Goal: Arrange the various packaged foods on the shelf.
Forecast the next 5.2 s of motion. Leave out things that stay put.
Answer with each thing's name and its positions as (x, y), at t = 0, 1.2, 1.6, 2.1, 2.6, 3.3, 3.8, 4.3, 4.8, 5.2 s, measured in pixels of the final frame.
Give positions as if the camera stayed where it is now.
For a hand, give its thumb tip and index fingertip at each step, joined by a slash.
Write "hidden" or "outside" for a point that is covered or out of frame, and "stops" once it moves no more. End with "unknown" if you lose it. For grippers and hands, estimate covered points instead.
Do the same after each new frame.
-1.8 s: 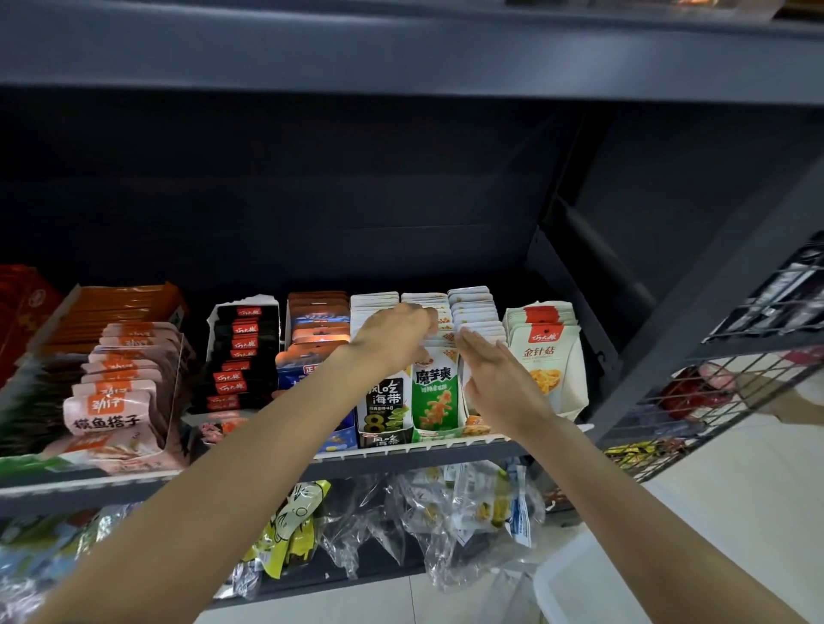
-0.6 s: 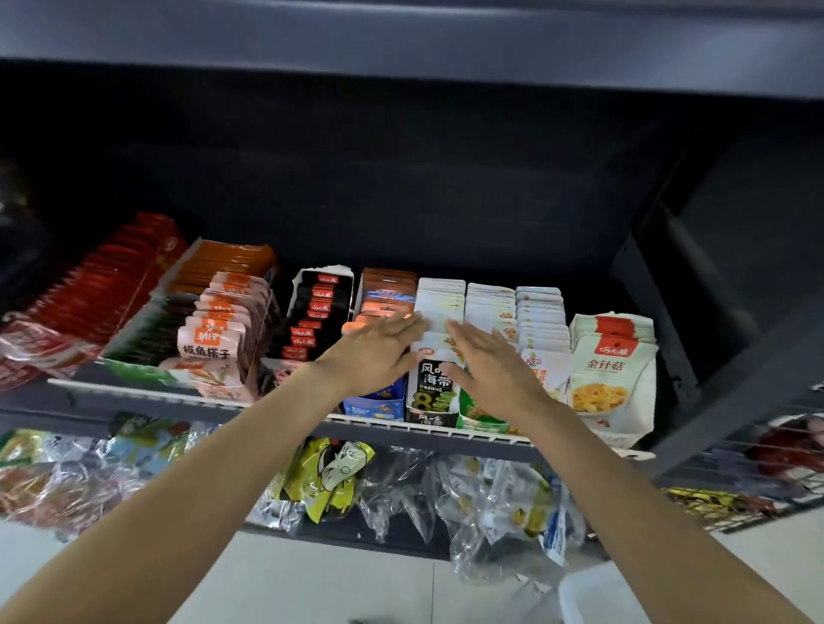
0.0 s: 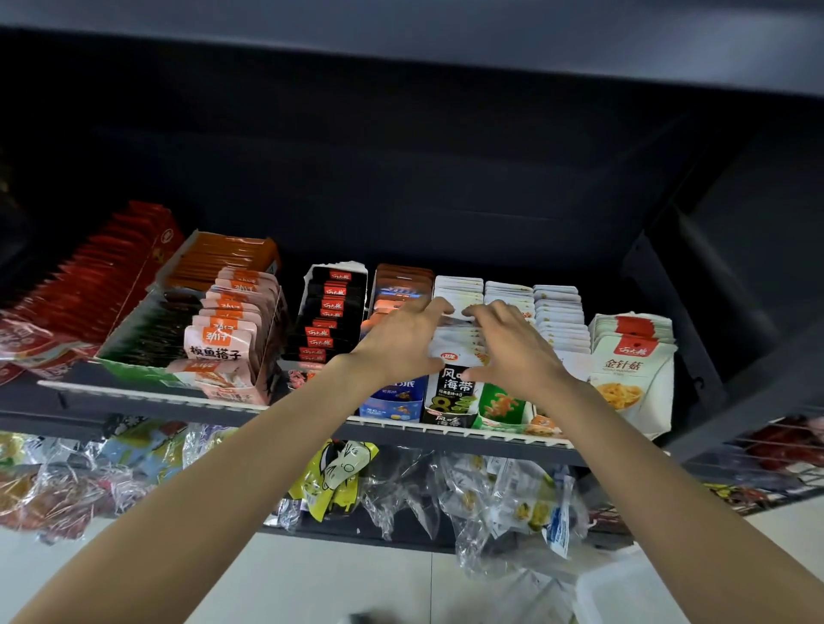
white and black seaweed snack packets: (455, 358) (463, 368) (460, 381) (457, 371) (461, 375) (465, 366) (462, 355) stops
left hand: (443, 357)/(451, 305) (437, 372)/(453, 353) (444, 361)/(447, 348) (432, 358)/(439, 364) (447, 365)/(452, 356) (461, 380)/(451, 310) (457, 370)/(452, 306) (456, 372)/(447, 288) (463, 382)/(455, 293) (460, 381)/(451, 287)
right hand: (458, 371)/(462, 307) (481, 376)/(478, 312) (467, 354)/(471, 353) (474, 356)/(465, 348) (477, 349)/(475, 344) (476, 345)/(474, 351) (471, 310)/(468, 280) (469, 314)/(459, 306) (472, 297)/(469, 268) (495, 300)/(468, 285)

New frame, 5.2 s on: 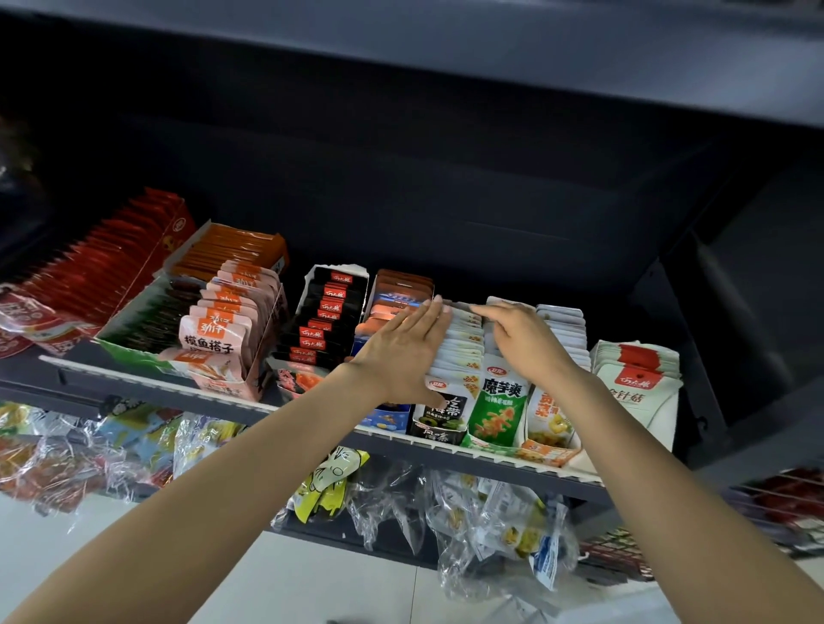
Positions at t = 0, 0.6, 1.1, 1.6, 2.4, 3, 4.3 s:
white and black seaweed snack packets: (455, 369) (453, 369) (451, 377) (451, 367) (442, 382) stops
blue snack packets with brown tops: (393, 306) (393, 306) (393, 306) (393, 306) (393, 306) (390, 353) (388, 351)
left hand: (451, 398)/(450, 300) (451, 324)/(457, 285) (464, 339)/(457, 296) (443, 361)/(448, 296) (429, 313)/(429, 283) (385, 305)/(396, 291) (375, 340)/(388, 311)
right hand: (494, 317)/(468, 300) (467, 332)/(474, 295) (464, 347)/(470, 306) (454, 376)/(475, 307) (455, 359)/(471, 298) (422, 334)/(438, 289) (416, 304)/(412, 281)

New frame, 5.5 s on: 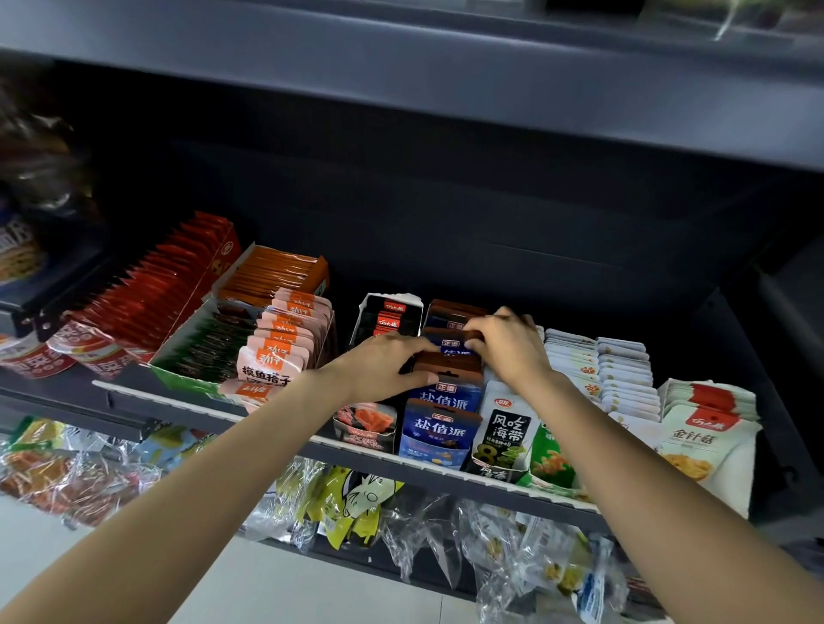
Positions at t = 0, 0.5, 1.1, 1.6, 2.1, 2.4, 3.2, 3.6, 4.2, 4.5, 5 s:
left hand: (434, 374)/(442, 349) (432, 366)/(431, 350) (443, 387)/(443, 332) (442, 368)/(441, 341) (433, 380)/(441, 349) (434, 377)/(447, 304) (437, 322)/(442, 285) (445, 351)/(459, 316) (447, 379)/(463, 346) (435, 375)/(465, 343) (437, 358)/(455, 339)
right hand: (467, 335)/(460, 321) (462, 368)/(465, 347) (470, 348)/(468, 325) (466, 317)/(470, 285) (463, 336)/(456, 333) (472, 330)/(460, 305) (474, 316)/(461, 289) (484, 307)/(457, 292) (471, 308)/(463, 297) (465, 318)/(454, 311) (464, 324)/(448, 315)

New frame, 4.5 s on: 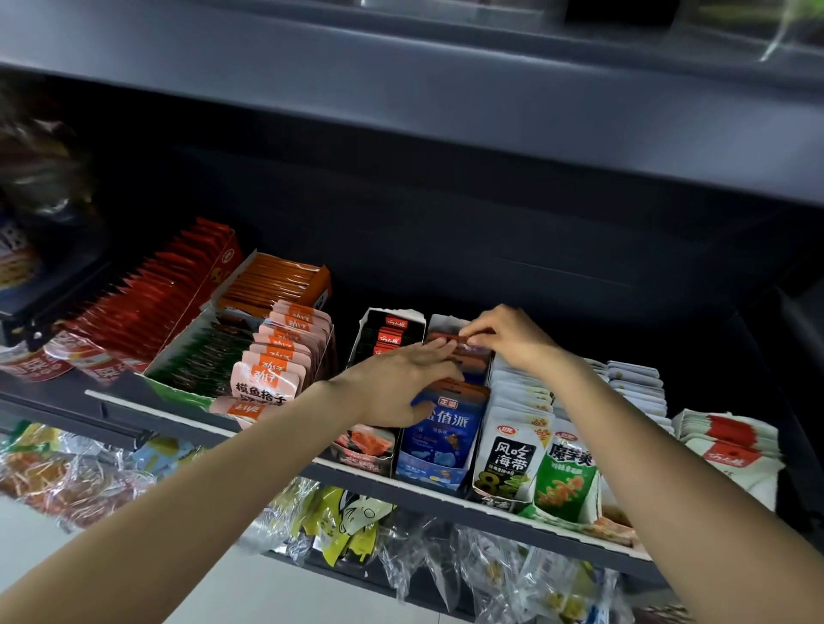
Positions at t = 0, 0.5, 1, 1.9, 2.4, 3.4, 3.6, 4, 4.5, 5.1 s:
blue snack packets with brown tops: (447, 412) (447, 413) (444, 410) (440, 439) (440, 442) (440, 440) (441, 439) (439, 442) (441, 439) (447, 430)
left hand: (436, 398)/(468, 365) (439, 381)/(458, 361) (443, 376)/(449, 328) (445, 428)/(442, 380) (425, 422)/(435, 386) (418, 419)/(429, 365) (419, 418)/(428, 365) (413, 419)/(430, 377) (415, 420)/(429, 373) (434, 419)/(439, 345)
right hand: (470, 337)/(458, 329) (468, 344)/(452, 333) (457, 354)/(454, 350) (468, 394)/(459, 367) (453, 402)/(446, 384) (465, 389)/(455, 364) (471, 400)/(464, 369) (478, 412)/(461, 378) (459, 399)/(457, 395) (476, 387)/(464, 344)

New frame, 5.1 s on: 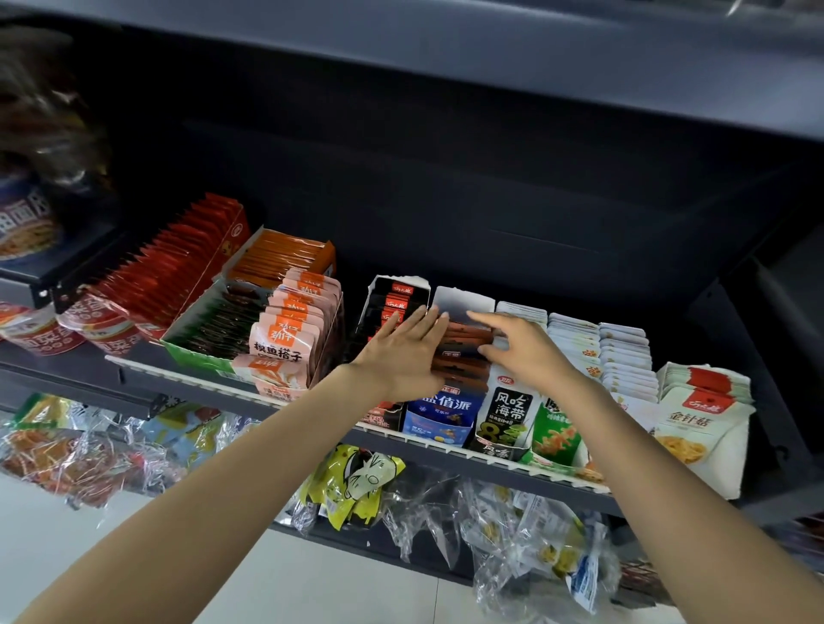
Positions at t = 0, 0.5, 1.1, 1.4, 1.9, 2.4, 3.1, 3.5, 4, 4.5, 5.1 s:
left hand: (440, 372)/(443, 306) (447, 327)/(444, 291) (437, 329)/(450, 285) (440, 318)/(449, 274) (432, 304)/(446, 279) (445, 286)/(456, 277) (437, 277)/(443, 280) (437, 291)/(456, 270) (439, 316)/(443, 302) (446, 289)/(446, 283) (434, 297)/(456, 276)
right hand: (478, 344)/(467, 306) (488, 341)/(463, 295) (485, 326)/(481, 294) (486, 329)/(481, 292) (497, 317)/(490, 298) (490, 309)/(489, 295) (482, 298)/(488, 295) (481, 300)/(486, 293) (476, 315)/(473, 302) (484, 309)/(485, 300) (485, 307)/(479, 292)

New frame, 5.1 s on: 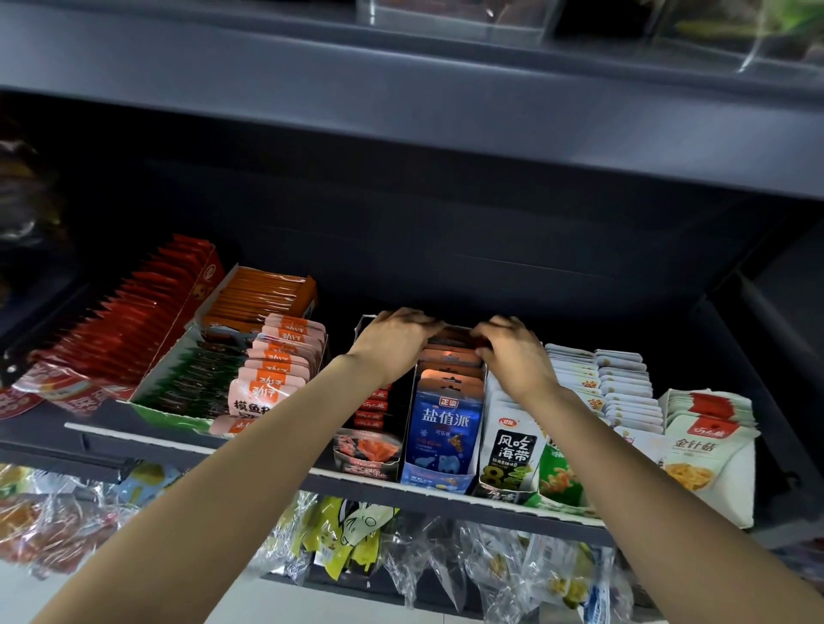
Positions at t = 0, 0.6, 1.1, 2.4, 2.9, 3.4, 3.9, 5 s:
left hand: (425, 336)/(446, 311) (432, 339)/(438, 336) (433, 337)/(443, 315) (434, 342)/(442, 308) (442, 352)/(444, 337) (437, 370)/(444, 343) (437, 380)/(451, 352) (440, 395)/(440, 335)
right hand: (479, 342)/(472, 326) (472, 350)/(465, 336) (475, 348)/(472, 333) (477, 340)/(463, 308) (480, 341)/(466, 316) (470, 354)/(463, 341) (494, 369)/(466, 320) (500, 392)/(464, 339)

